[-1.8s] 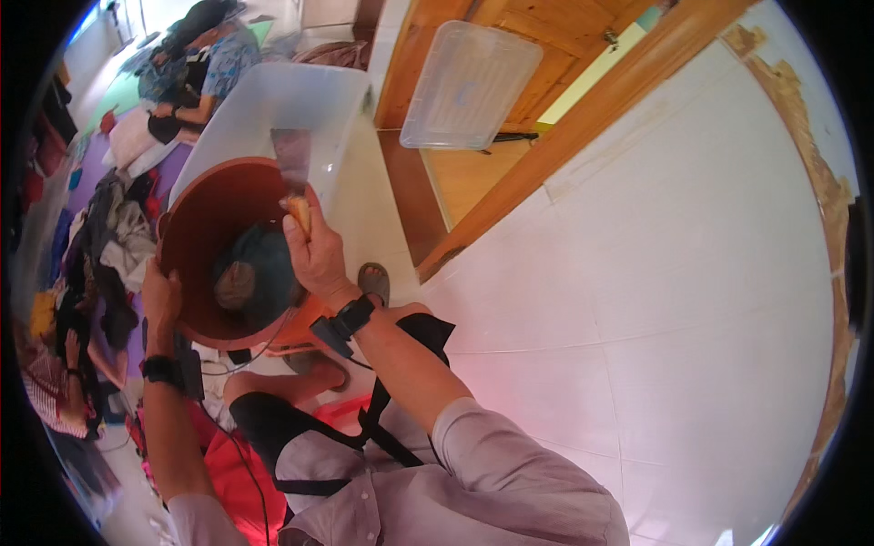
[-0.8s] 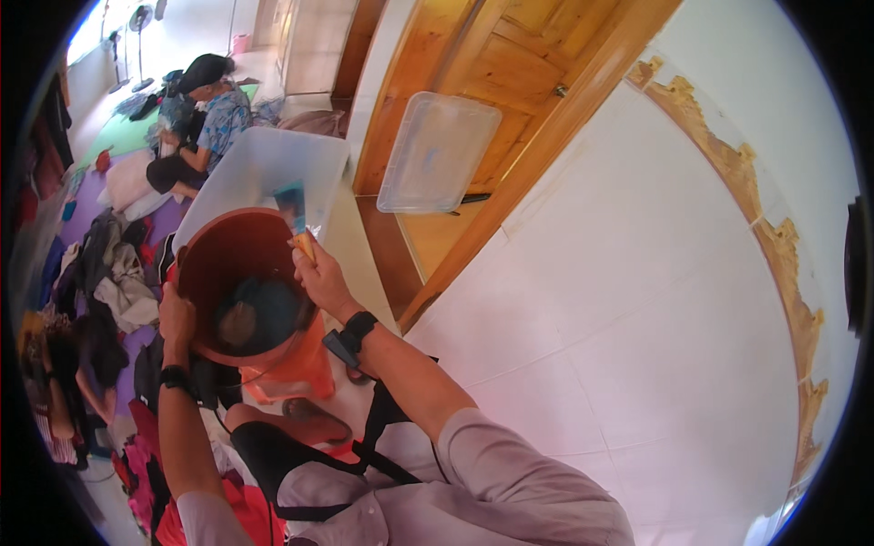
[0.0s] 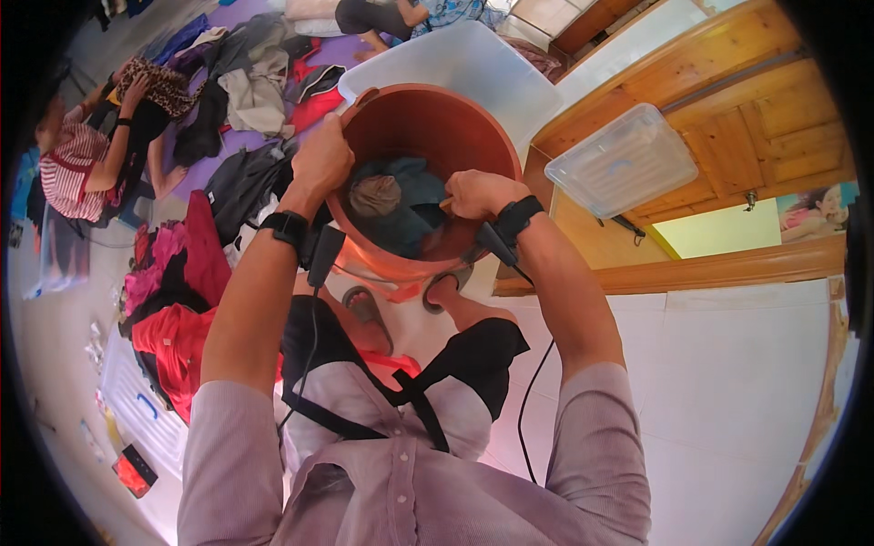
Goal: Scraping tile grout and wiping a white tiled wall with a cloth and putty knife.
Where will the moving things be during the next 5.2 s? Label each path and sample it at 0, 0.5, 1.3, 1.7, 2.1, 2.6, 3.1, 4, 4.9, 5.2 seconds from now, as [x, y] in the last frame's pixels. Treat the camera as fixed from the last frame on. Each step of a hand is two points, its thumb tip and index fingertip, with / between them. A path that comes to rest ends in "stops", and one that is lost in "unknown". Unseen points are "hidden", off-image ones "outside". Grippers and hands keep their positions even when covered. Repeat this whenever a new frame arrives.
putty knife with orange handle: [440, 206] [431, 184] [533, 236] [631, 280] [716, 323] [735, 327] [746, 319] [749, 320] stops
left hand: [338, 141]/[332, 127] [335, 137]/[330, 127] [326, 129]/[318, 114] [315, 131]/[309, 114] [313, 130]/[306, 114] [318, 130]/[313, 114] [320, 128]/[314, 114] stops
right hand: [456, 205]/[457, 202] [445, 191]/[442, 190] [528, 244]/[525, 224] [614, 290]/[618, 277] [716, 340]/[721, 317] [739, 338]/[740, 323] [752, 327]/[747, 322] [757, 325]/[752, 323] stops

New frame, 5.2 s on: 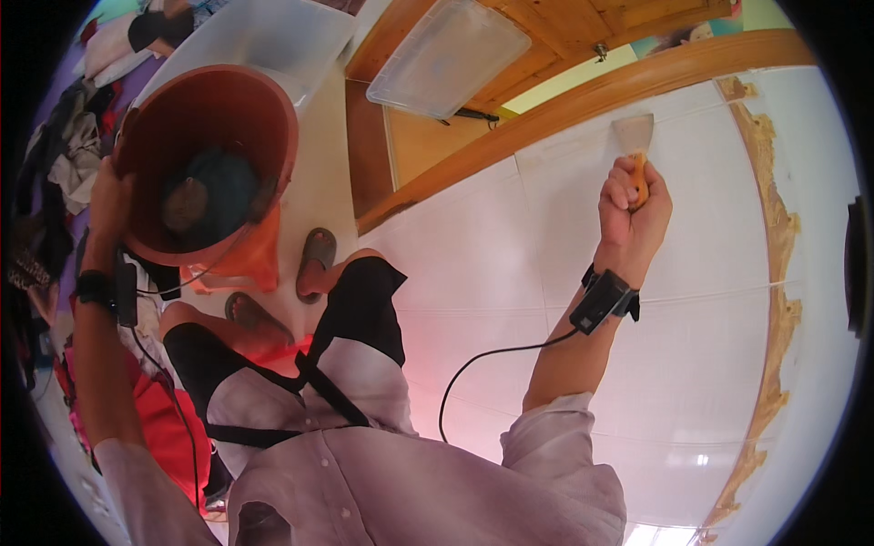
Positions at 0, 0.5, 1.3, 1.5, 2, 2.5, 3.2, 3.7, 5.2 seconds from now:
putty knife with orange handle: [636, 156] [641, 156] [644, 158] [641, 158] [645, 140] [652, 152] [656, 152] [625, 141] [627, 108]
right hand: [645, 162]/[638, 160] [652, 161]/[644, 158] [653, 163]/[644, 160] [652, 163]/[642, 159] [657, 148]/[647, 142] [663, 157]/[653, 151] [668, 160]/[657, 150] [630, 148]/[618, 143] [624, 104]/[601, 95]

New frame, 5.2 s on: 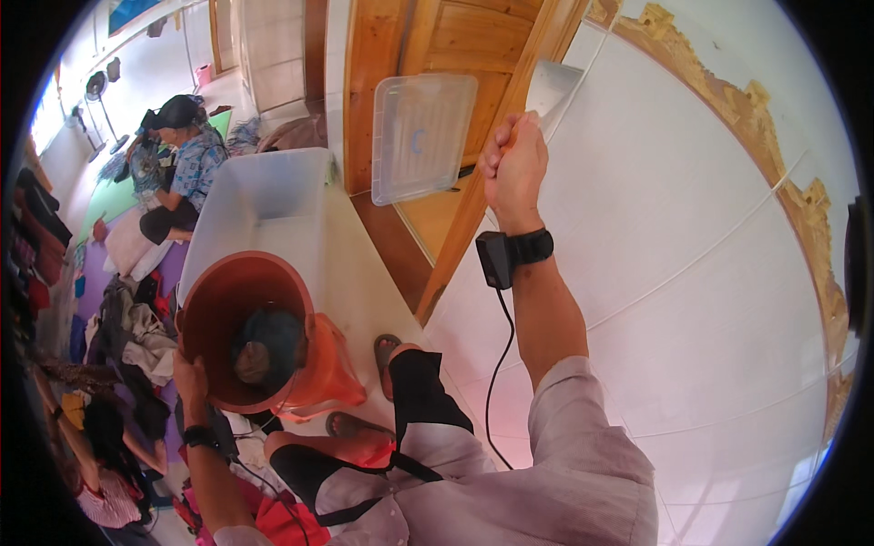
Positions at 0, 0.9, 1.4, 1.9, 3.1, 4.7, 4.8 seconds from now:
putty knife with orange handle: [538, 112] [541, 112] [543, 105] [544, 108] [553, 89] [555, 80] [558, 80]
right hand: [532, 110]/[509, 118] [538, 113]/[516, 121] [543, 104]/[518, 116] [543, 108]/[520, 120] [550, 88]/[529, 97] [554, 84]/[532, 94] [555, 81]/[532, 91]

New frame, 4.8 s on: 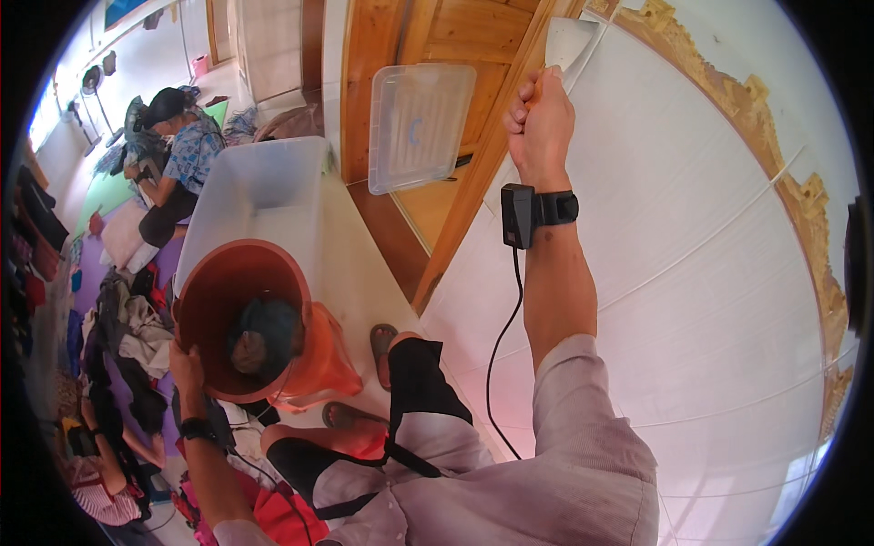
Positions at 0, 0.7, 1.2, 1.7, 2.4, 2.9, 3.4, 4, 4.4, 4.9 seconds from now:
putty knife with orange handle: [556, 68] [549, 71] [543, 60] [545, 63] [553, 60] [548, 87] [553, 74] [535, 100] [548, 84] [553, 86]
right hand: [553, 70]/[530, 79] [550, 69]/[527, 77] [538, 59]/[519, 67] [540, 61]/[521, 69] [546, 64]/[525, 72] [548, 84]/[524, 97] [553, 74]/[529, 84] [539, 99]/[515, 109] [549, 87]/[525, 97] [555, 89]/[529, 96]

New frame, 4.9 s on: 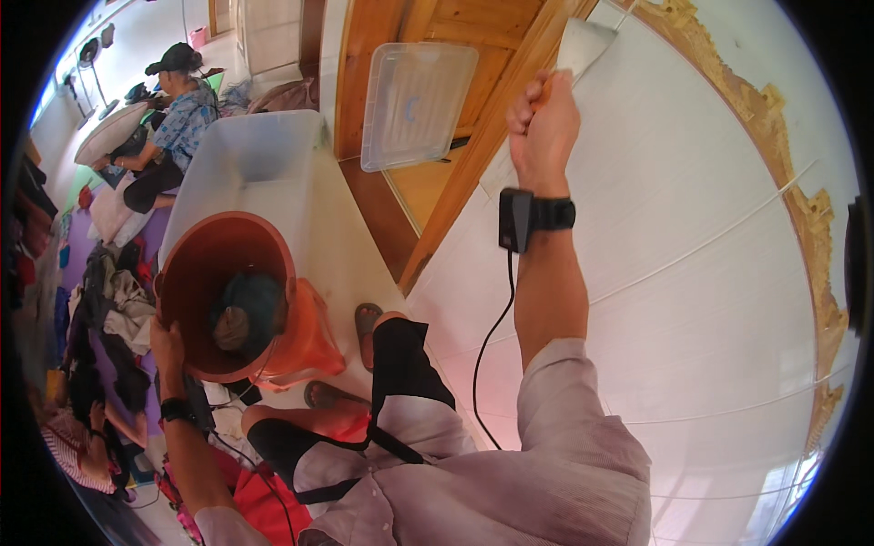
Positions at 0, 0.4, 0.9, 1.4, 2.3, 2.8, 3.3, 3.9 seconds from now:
putty knife with orange handle: [565, 71] [561, 66] [549, 70] [558, 79] [523, 135] [534, 106] [529, 121] [530, 106]
right hand: [568, 74]/[539, 79] [563, 66]/[536, 75] [546, 71]/[524, 79] [556, 75]/[535, 81] [522, 133]/[503, 140] [532, 112]/[513, 120] [530, 117]/[511, 125] [530, 105]/[509, 113]

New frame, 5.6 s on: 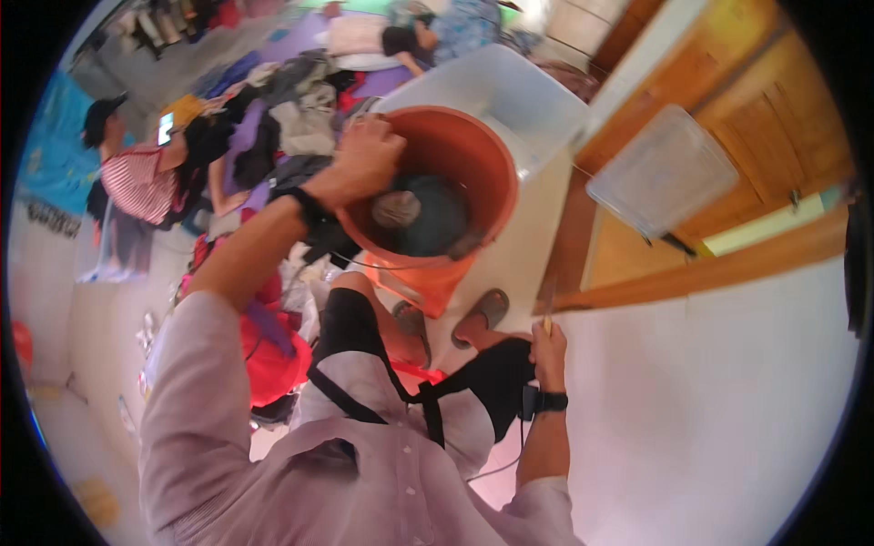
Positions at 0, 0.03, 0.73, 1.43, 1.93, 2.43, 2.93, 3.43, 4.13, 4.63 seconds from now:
beige cloth: [396, 209] [396, 209] [403, 209] [400, 207] [421, 169] [407, 168] [441, 223] [428, 240] stops
left hand: [386, 165]/[391, 145] [399, 171]/[403, 158] [402, 211]/[402, 203] [400, 200]/[400, 192] [427, 148]/[433, 150] [410, 122]/[417, 138] [448, 214]/[454, 209] [449, 234]/[444, 247] [449, 239]/[433, 254] [438, 239]/[429, 242]
right hand: [541, 320]/[540, 329] [536, 323]/[535, 330] [541, 331]/[538, 333] [537, 328]/[534, 330] [531, 321]/[530, 324] [522, 313]/[522, 316] [524, 319]/[526, 319] [521, 314]/[524, 314] [522, 315]/[525, 314] [527, 320]/[532, 318]

